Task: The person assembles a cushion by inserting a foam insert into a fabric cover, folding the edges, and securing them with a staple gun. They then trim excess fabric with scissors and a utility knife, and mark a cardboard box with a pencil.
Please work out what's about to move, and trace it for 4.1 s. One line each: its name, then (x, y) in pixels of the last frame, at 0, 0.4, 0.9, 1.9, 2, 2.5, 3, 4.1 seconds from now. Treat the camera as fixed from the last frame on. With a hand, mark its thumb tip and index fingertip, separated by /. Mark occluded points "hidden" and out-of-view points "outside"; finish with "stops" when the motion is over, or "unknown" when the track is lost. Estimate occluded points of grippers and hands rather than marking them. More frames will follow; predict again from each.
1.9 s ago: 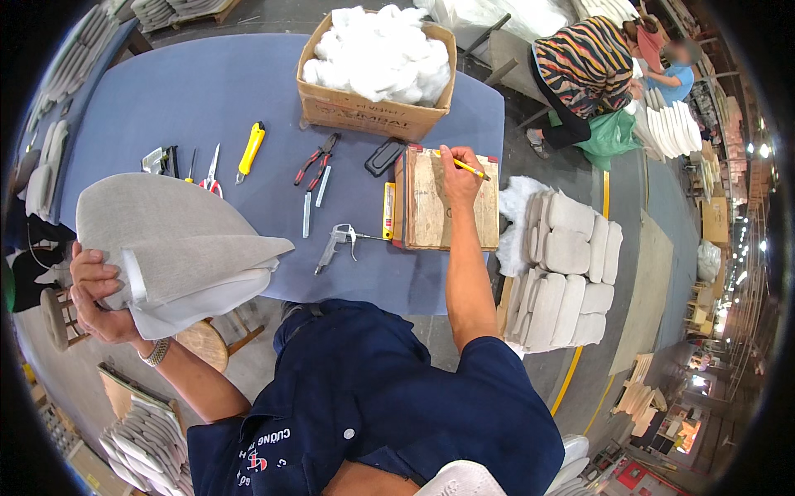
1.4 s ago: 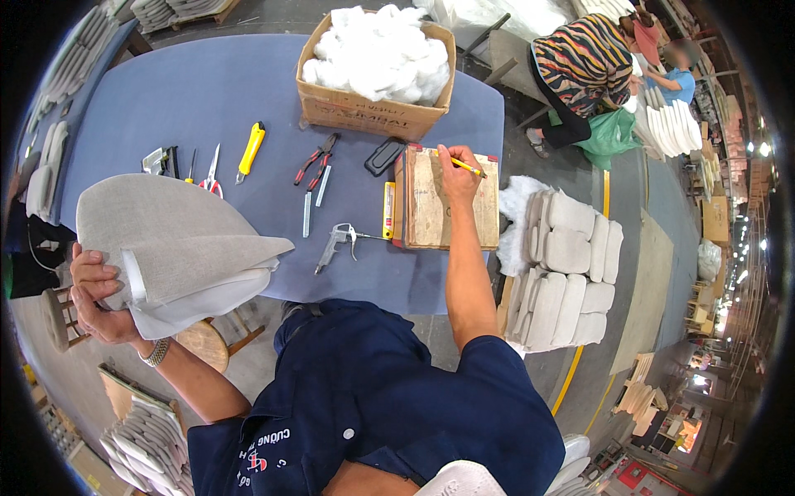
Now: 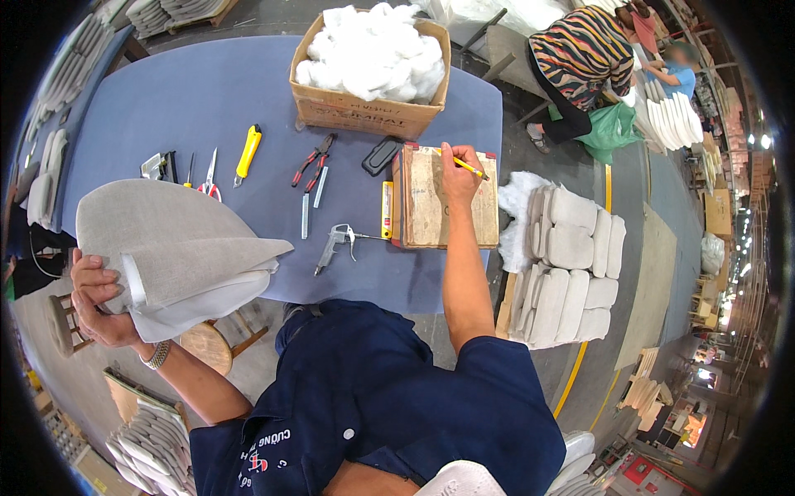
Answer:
grey fabric-covered cushion: (176, 252) (175, 252) (175, 253) (173, 249) (173, 251) (192, 243) (191, 255) (150, 301)
yellow pencil: (467, 166) (465, 166) (462, 166) (511, 195) (529, 211) (467, 258) (478, 265) hidden
wooden box with hinged lid: (447, 198) (447, 198) (447, 198) (447, 198) (447, 198) (447, 198) (450, 199) (466, 183)
left hand: (85, 298)/(105, 288) (85, 298)/(105, 290) (84, 298)/(106, 293) (86, 290)/(110, 281) (87, 292)/(111, 281) (100, 250)/(134, 243) (96, 268)/(125, 254) (100, 320)/(128, 309)
right hand: (444, 145)/(448, 154) (443, 145)/(447, 154) (440, 146)/(445, 154) (516, 175)/(500, 178) (524, 203)/(511, 199) (478, 249)/(484, 237) (492, 254)/(493, 239) (490, 191)/(500, 182)

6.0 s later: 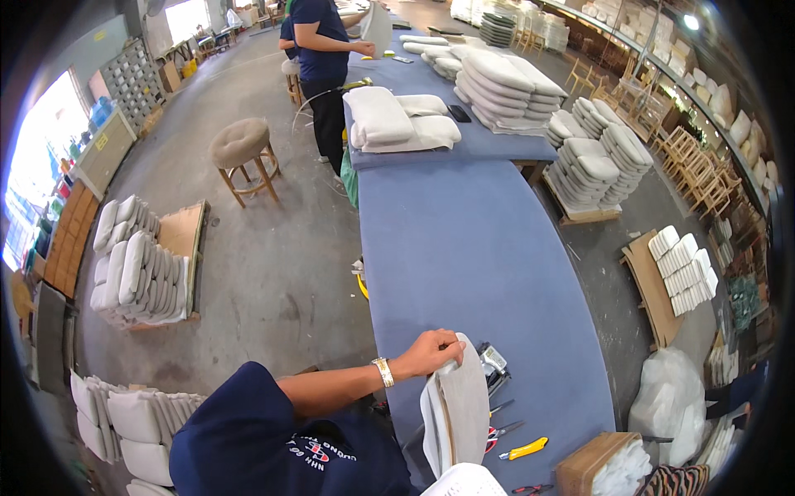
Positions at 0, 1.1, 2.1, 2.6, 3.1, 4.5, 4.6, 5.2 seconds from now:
grey fabric-covered cushion: (457, 409) (434, 262) (429, 267) stops
yellow-handled screwdriver: (501, 408) (501, 408) (501, 408) (481, 409) (485, 443) (479, 464) stops
left hand: (461, 348)/(456, 361) (371, 197)/(384, 207) (341, 353)/(336, 386) (474, 446)/(454, 466) (503, 450)/(483, 473) (410, 352)/(409, 346) (390, 343)/(386, 338) (397, 324)/(384, 334)
right hand: (479, 424)/(478, 419) (445, 293)/(463, 289) (422, 416)/(433, 419) (452, 417)/(469, 422) (462, 445)/(468, 449) (506, 461)/(511, 468) (515, 451)/(523, 459) (521, 466)/(529, 471)

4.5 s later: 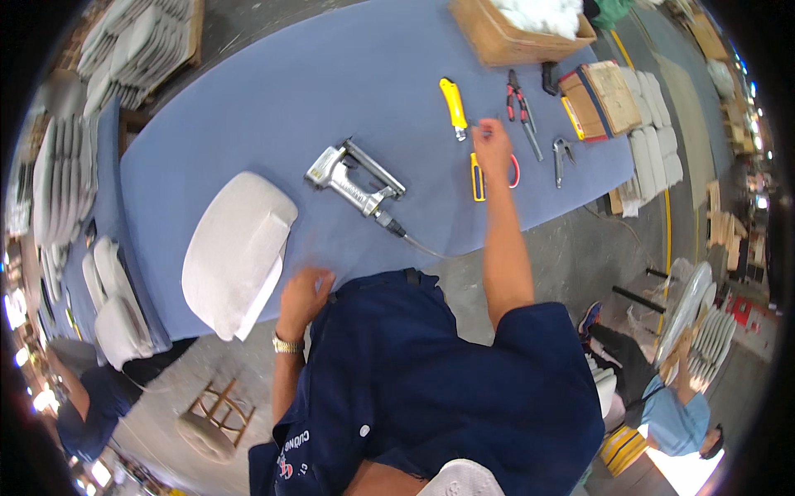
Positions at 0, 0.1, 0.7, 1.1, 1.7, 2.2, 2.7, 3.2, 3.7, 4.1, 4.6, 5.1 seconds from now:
grey fabric-covered cushion: (237, 254) (237, 254) (237, 254) (237, 254) (237, 254) (225, 234) (206, 221) (225, 229) (254, 223) (231, 217) (229, 225) (217, 221)
left hand: (333, 277)/(327, 274) (329, 289)/(325, 289) (309, 274)/(323, 283) (306, 287)/(319, 290) (226, 328)/(233, 323) (193, 288)/(218, 277) (176, 269)/(199, 257) (212, 280)/(228, 265) (238, 297)/(234, 268) (203, 266)/(226, 254) (206, 265)/(229, 251) (204, 289)/(225, 284)
right hand: (474, 129)/(483, 123) (461, 117)/(474, 107) (483, 111)/(491, 101) (348, 224)/(344, 209) (342, 236)/(341, 227) (251, 271)/(258, 276) (238, 252)/(228, 280) (221, 258)/(235, 280) (252, 264)/(257, 277) (239, 267)/(248, 281) (221, 268)/(244, 294) (184, 266)/(208, 283)

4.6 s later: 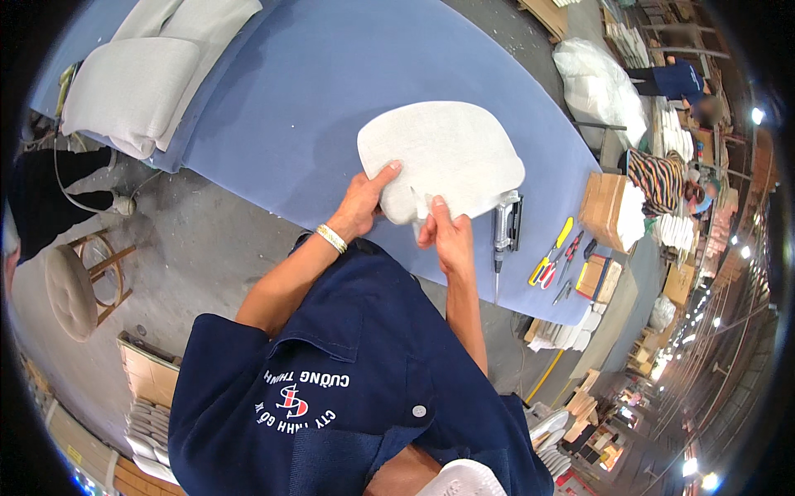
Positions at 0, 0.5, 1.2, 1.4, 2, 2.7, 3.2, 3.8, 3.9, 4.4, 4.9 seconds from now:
grey fabric-covered cushion: (439, 159) (440, 148) (462, 119) (454, 128) (457, 137) (450, 152) (455, 146) (455, 132) stops
left hand: (396, 163)/(398, 168) (360, 176)/(366, 188) (404, 179)/(392, 149) (380, 181)/(368, 153) (387, 183)/(386, 159) (393, 197)/(379, 170) (407, 191)/(386, 157) (382, 184)/(372, 144) (380, 184)/(371, 144) (380, 184)/(369, 144) (382, 188)/(374, 153)
right hand: (441, 194)/(425, 228) (393, 142)/(388, 180) (417, 109)/(419, 150) (387, 122)/(392, 160) (393, 131)/(405, 167) (404, 159)/(413, 195) (417, 158)/(418, 184) (392, 158)/(397, 180) (391, 157)/(395, 180) (400, 154)/(397, 169) (403, 167)/(412, 159)

